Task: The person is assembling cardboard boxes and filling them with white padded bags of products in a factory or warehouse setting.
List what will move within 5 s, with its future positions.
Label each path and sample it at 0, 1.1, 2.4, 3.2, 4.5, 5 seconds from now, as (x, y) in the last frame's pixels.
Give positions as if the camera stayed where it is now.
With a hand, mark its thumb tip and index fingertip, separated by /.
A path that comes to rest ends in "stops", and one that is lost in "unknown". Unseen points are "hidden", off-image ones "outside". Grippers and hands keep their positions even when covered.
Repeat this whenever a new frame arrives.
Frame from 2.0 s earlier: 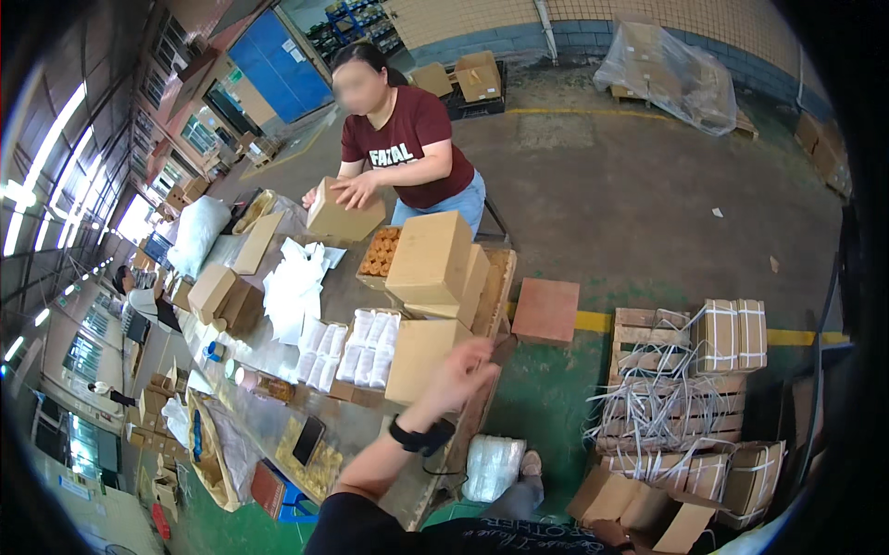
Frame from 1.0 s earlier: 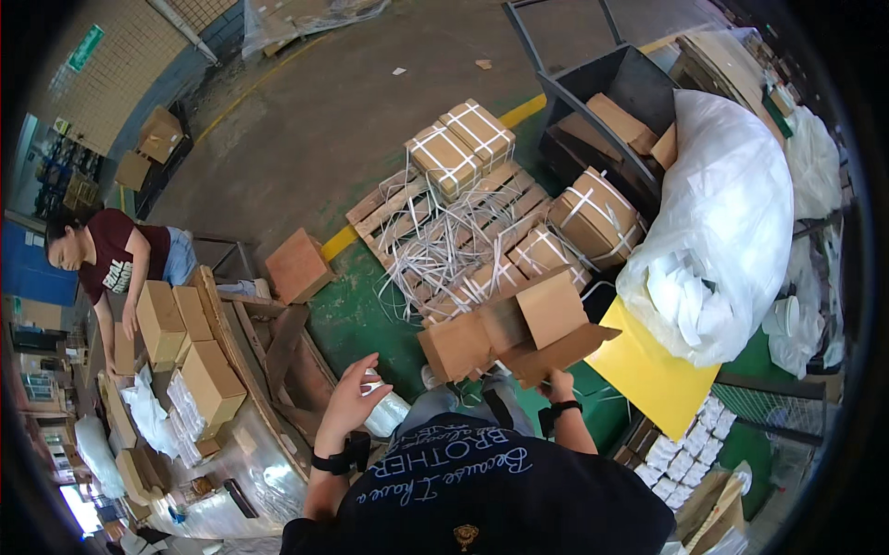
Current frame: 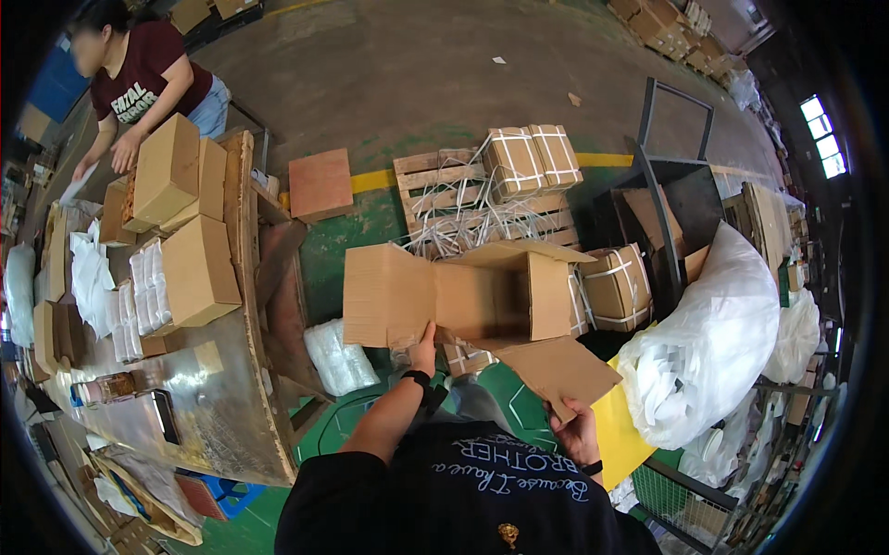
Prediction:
large torn cardboard carton: (479, 301) (547, 271) (616, 272) (485, 303) (477, 339) (497, 291)
white plastic strap: hidden (496, 328) (521, 283) hidden hidden hidden
left hand: (433, 323)/(427, 327) (464, 307)/(451, 280) (506, 299)/(514, 270) (431, 252)/(453, 257) (451, 398)/(455, 387) (447, 358)/(453, 336)
right hand: (568, 399)/(560, 390) (624, 404)/(602, 395) (672, 434)/(665, 409) (627, 406)/(614, 392) (554, 364)/(571, 346) (566, 319)/(567, 317)

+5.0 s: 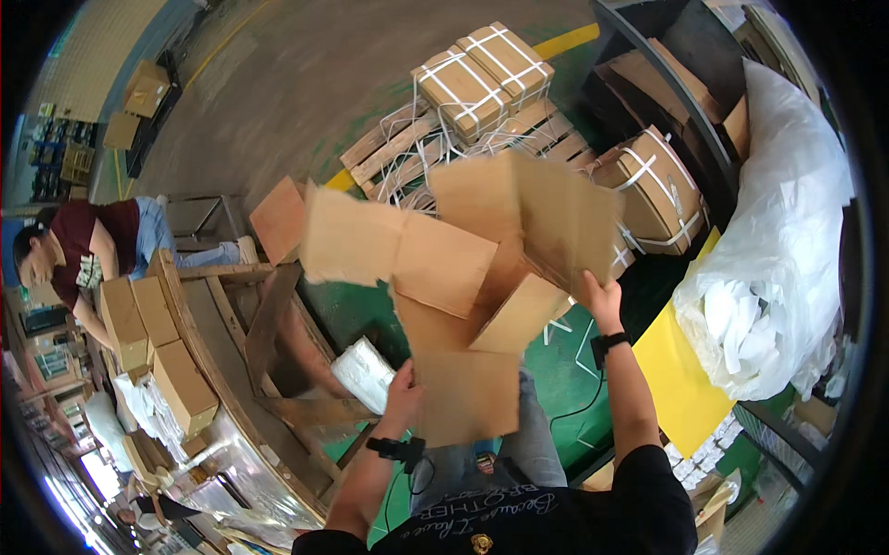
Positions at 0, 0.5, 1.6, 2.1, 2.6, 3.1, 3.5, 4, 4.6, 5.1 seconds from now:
large torn cardboard carton: (472, 277) (505, 279) (504, 315) (538, 293) (572, 294) (562, 284) (556, 282) (552, 300) (545, 329) (524, 269)
left hand: (429, 387)/(430, 358) (416, 346)/(415, 321) (439, 368)/(431, 331) (471, 374)/(474, 349) (563, 357)/(566, 311) (523, 327)/(538, 293) (515, 291)/(521, 272) (481, 209)/(481, 203) (483, 281)/(476, 278) (419, 177)/(406, 180)
right hand: (586, 273)/(589, 268) (516, 328)/(521, 302) (535, 256)/(518, 282) (573, 243)/(565, 239) (646, 303)/(662, 297) (624, 298)/(641, 299) (607, 318)/(618, 317) (588, 356)/(596, 352) (584, 388)/(592, 384) (571, 310)/(588, 306)

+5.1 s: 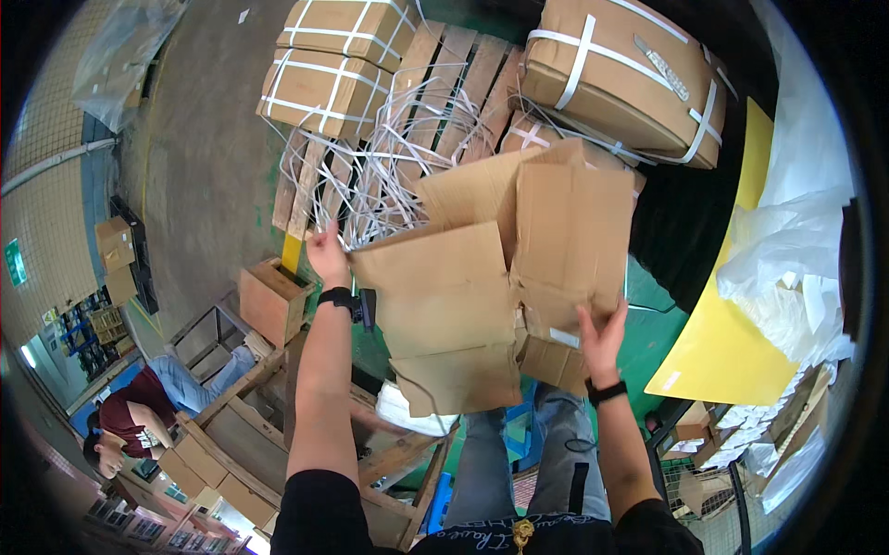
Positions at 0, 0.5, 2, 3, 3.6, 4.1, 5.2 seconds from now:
large torn cardboard carton: (500, 277) (500, 278) hidden outside outside outside outside
left hand: (332, 225)/(328, 231) (425, 316)/(418, 309) outside/(295, 537) (235, 448)/(243, 433) (274, 418)/(284, 407) (344, 509)/(351, 496) outside/(362, 546)
right hand: (583, 310)/(608, 293) (586, 260)/(619, 255) unknown

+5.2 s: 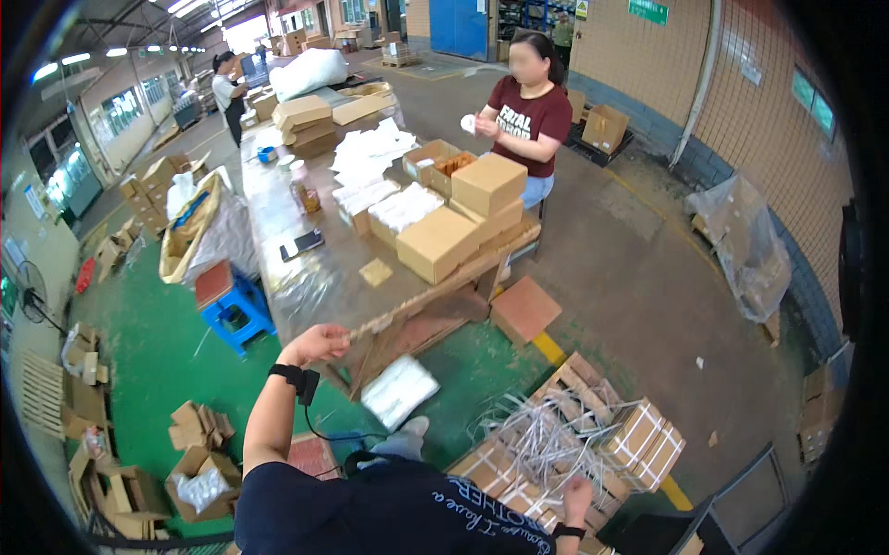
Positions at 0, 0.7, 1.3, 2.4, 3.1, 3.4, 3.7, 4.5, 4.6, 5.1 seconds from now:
box of six white bags: (406, 211) (406, 211) (406, 211) (412, 221) (370, 253) (348, 297) (353, 319) (366, 327) (367, 327) (362, 322)
left hand: (349, 345)/(349, 335) (377, 307)/(380, 303) (407, 249)/(409, 259) (384, 231)/(385, 247) (345, 254)/(346, 270) (320, 318)/(327, 328) (304, 364)/(329, 374) (320, 349)/(349, 348) (325, 363)/(355, 352) (338, 356)/(352, 334)
right hand: (563, 483)/(567, 482) (479, 461)/(482, 462) (472, 308)/(476, 301) (423, 196)/(428, 211) (384, 244)/(393, 245) (359, 277)/(362, 282) (362, 261)/(370, 298) (383, 283)/(368, 301) (385, 287)/(371, 303) (339, 297)/(346, 309)

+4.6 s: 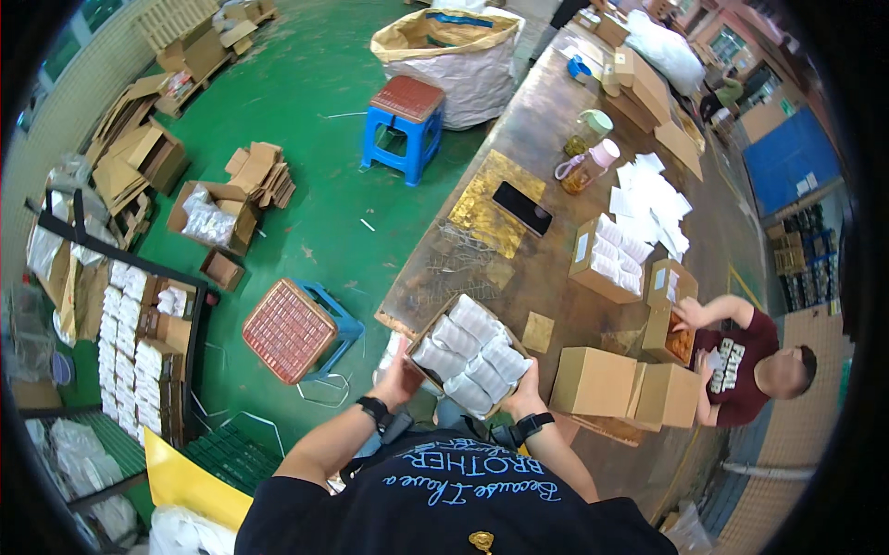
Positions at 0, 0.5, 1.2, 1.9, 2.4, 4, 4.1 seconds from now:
box of six white bags: (469, 355) (471, 343) (333, 394) (136, 398) (136, 346) (168, 331) (168, 331)
left hand: (404, 335)/(436, 347) (420, 351)/(453, 336) (291, 370)/(323, 354) (126, 408)/(141, 396) (131, 361)/(144, 359) (194, 346)/(197, 344) (195, 348)/(197, 347)
right hand: (523, 351)/(498, 344) (486, 296)/(476, 307) unknown

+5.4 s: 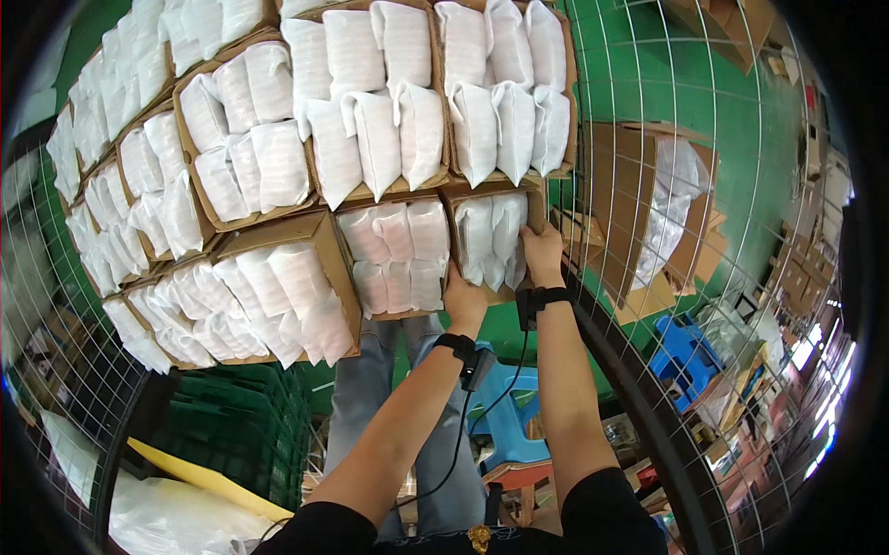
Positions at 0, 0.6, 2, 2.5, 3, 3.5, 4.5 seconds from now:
small box of four white bags: (493, 240) (508, 319) (576, 34) (576, 34) hidden hidden hidden
left hand: (467, 280)/(446, 254) (468, 353)/(468, 337) (368, 487)/(360, 450) (386, 547)/(394, 519) outside/(561, 552) outside (589, 533)/(588, 524)
right hand: (530, 225)/(540, 216) (563, 319)/(567, 300) (525, 474)/(521, 469) (444, 547)/(448, 541) outside (558, 552)/(554, 544) (556, 540)/(550, 537)

